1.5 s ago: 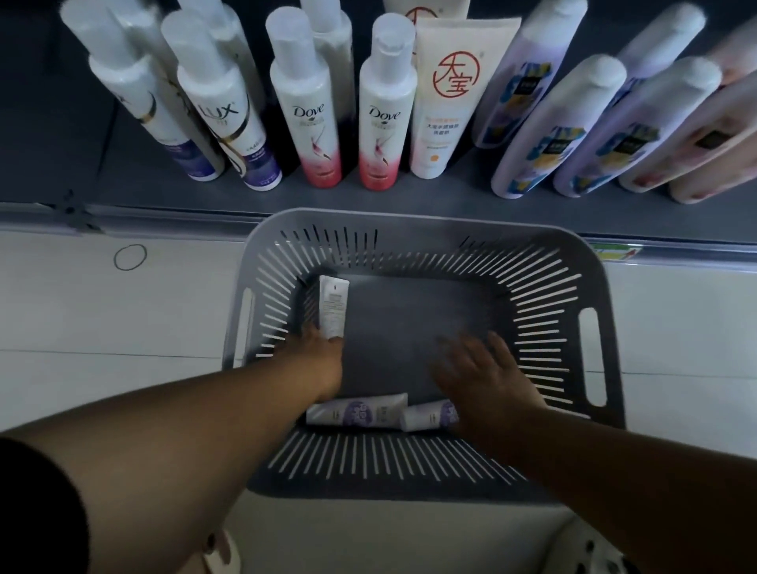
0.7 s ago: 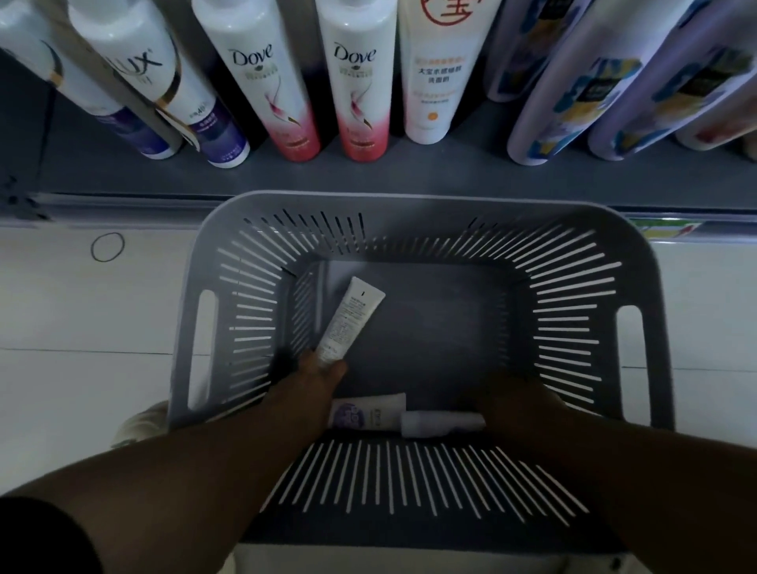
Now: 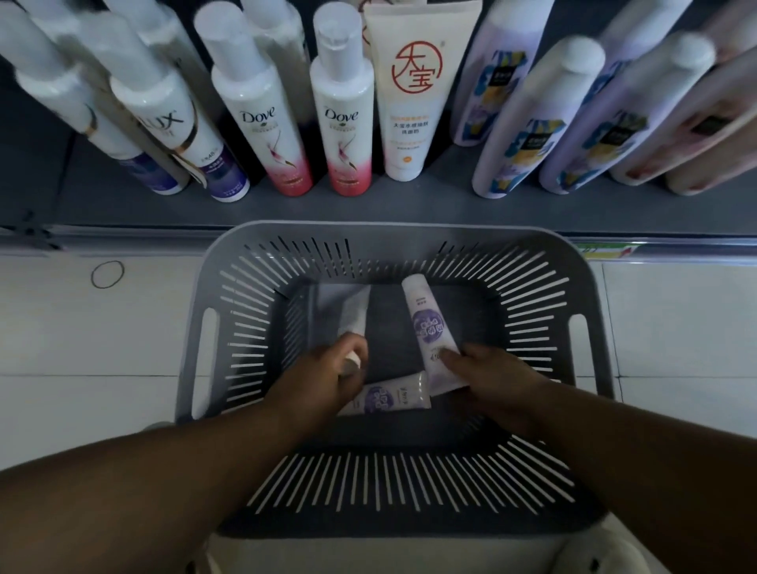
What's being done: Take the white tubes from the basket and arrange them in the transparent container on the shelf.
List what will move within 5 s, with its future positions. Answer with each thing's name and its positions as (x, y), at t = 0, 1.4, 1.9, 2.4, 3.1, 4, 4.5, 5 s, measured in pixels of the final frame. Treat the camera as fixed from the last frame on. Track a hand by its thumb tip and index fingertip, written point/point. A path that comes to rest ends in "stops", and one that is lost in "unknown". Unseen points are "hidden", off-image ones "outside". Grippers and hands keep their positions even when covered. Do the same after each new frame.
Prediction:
white tube with green leaf label: (352, 325) (410, 367) (418, 367) (466, 309) hidden hidden hidden hidden
white tube with purple label: (431, 331) (437, 330) (451, 335) hidden hidden hidden hidden hidden
white tube with purple label: (382, 396) (388, 396) (369, 369) (361, 517) hidden hidden hidden hidden
left hand: (368, 367)/(368, 360) (359, 407)/(365, 371) (346, 364)/(353, 335) (347, 279)/(386, 143) unknown
right hand: (437, 351)/(432, 359) (442, 381)/(431, 337) (454, 388)/(446, 336) (603, 479)/(628, 267) unknown

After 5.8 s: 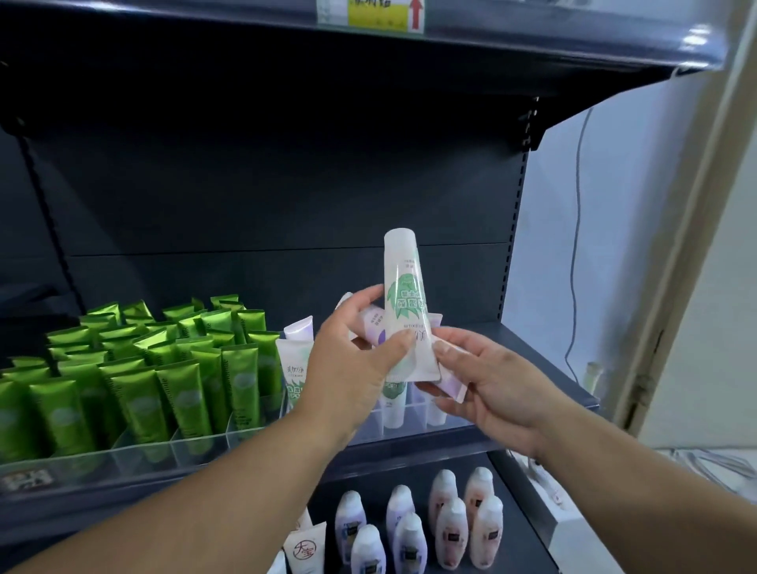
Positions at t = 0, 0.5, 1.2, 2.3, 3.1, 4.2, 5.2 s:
white tube with green leaf label: (407, 305) (501, 246) (470, 284) (477, 371) (477, 379) stops
white tube with purple label: (412, 348) (495, 292) (532, 323) (490, 320) (463, 319) stops
left hand: (414, 334)/(396, 287) (464, 256)/(458, 256) (473, 242)/(475, 243) (494, 323)/(495, 323) (396, 282)/(404, 278) (353, 319)/(355, 320) (310, 324)/(310, 323)
right hand: (431, 345)/(415, 335) (476, 282)/(483, 264) (555, 322)/(551, 308) (491, 324)/(477, 317) (508, 294)/(503, 296) (396, 313)/(386, 317) (338, 336)/(330, 334)

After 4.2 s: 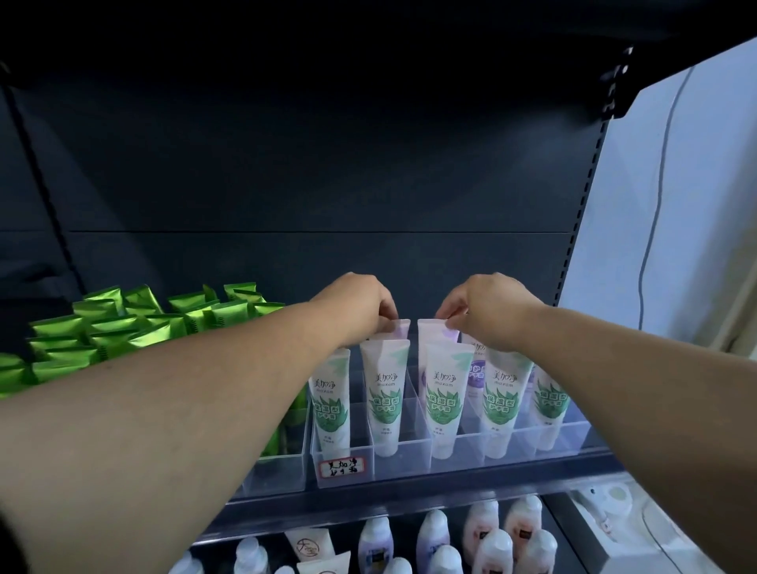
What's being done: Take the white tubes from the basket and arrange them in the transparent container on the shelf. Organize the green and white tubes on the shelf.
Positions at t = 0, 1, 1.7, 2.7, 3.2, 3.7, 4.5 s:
shiny green tube: hidden hidden hidden (243, 407) (250, 408) (273, 405) (283, 405)
left hand: (396, 321)/(397, 321) (343, 325)/(342, 323) (335, 358)/(330, 350) (173, 341)/(175, 339) (187, 381)/(197, 363) (199, 337)/(206, 337) (224, 347)/(232, 343)
right hand: (451, 316)/(436, 320) (381, 344)/(369, 340) (373, 341)/(376, 334) (278, 334)/(276, 326) (261, 350)/(258, 347) (272, 353)/(272, 348) (273, 335)/(269, 331)

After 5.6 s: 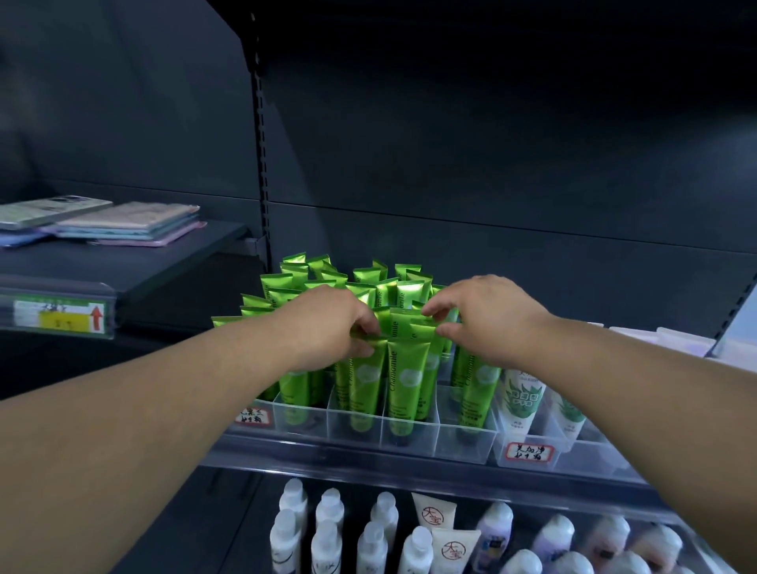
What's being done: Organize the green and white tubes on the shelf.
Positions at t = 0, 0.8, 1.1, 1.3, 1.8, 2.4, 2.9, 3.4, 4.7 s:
left hand: (377, 350)/(382, 329) (352, 331)/(359, 317) (359, 325)/(365, 316) (367, 320)/(372, 315) (377, 324)/(377, 321) (377, 320)/(379, 317) (393, 307)/(384, 301) (380, 306)/(383, 301) (391, 300)/(388, 295)
right hand: (431, 322)/(416, 306) (412, 301)/(401, 298) (408, 312)/(399, 310) (409, 315)/(402, 312) (417, 314)/(407, 312) (408, 313)/(406, 309) (415, 279)/(416, 287) (419, 286)/(417, 290) (424, 304)/(419, 301)

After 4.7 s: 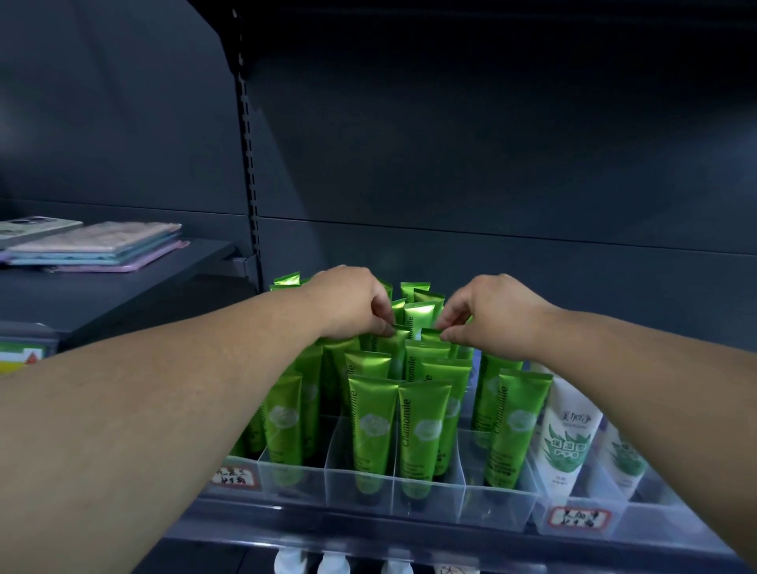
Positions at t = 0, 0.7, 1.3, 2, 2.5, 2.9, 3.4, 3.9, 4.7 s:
left hand: (399, 328)/(395, 321) (374, 346)/(364, 340) (397, 344)/(396, 330) (410, 325)/(395, 325) (447, 392)/(423, 387) (454, 395)/(436, 383) (265, 343)/(261, 342) (221, 365)/(231, 354) (245, 333)/(253, 327)
right hand: (438, 332)/(431, 328) (439, 319)/(438, 313) (450, 319)/(445, 314) (439, 362)/(441, 366) (437, 356)/(440, 363) (437, 359)/(437, 359) (361, 339)/(356, 334) (293, 347)/(293, 339) (300, 330)/(301, 334)

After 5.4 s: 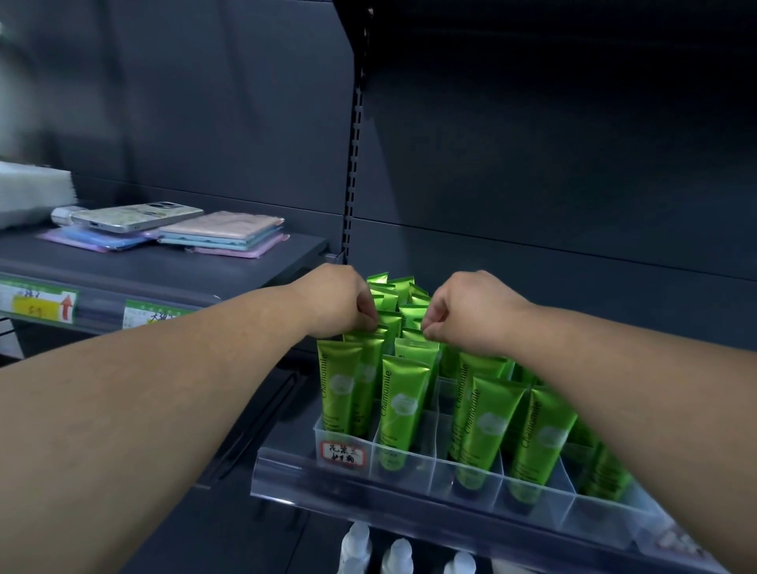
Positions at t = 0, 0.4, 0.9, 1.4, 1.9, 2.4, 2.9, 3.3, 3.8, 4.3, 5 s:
left hand: (378, 324)/(378, 320) (377, 297)/(371, 300) (373, 312)/(378, 307) (372, 314)/(375, 307) (421, 294)/(420, 291) (461, 322)/(462, 308) (492, 327)/(463, 317) (491, 315)/(479, 313) (488, 316)/(494, 313) (474, 316)/(471, 309) (478, 324)/(472, 309)
right hand: (422, 327)/(421, 331) (443, 303)/(437, 306) (427, 316)/(425, 320) (440, 304)/(437, 308) (498, 290)/(484, 292) (516, 318)/(506, 315) (523, 318)/(514, 315) (522, 319)/(512, 316) (491, 314)/(487, 308) (483, 304)/(479, 309) (511, 326)/(505, 313)

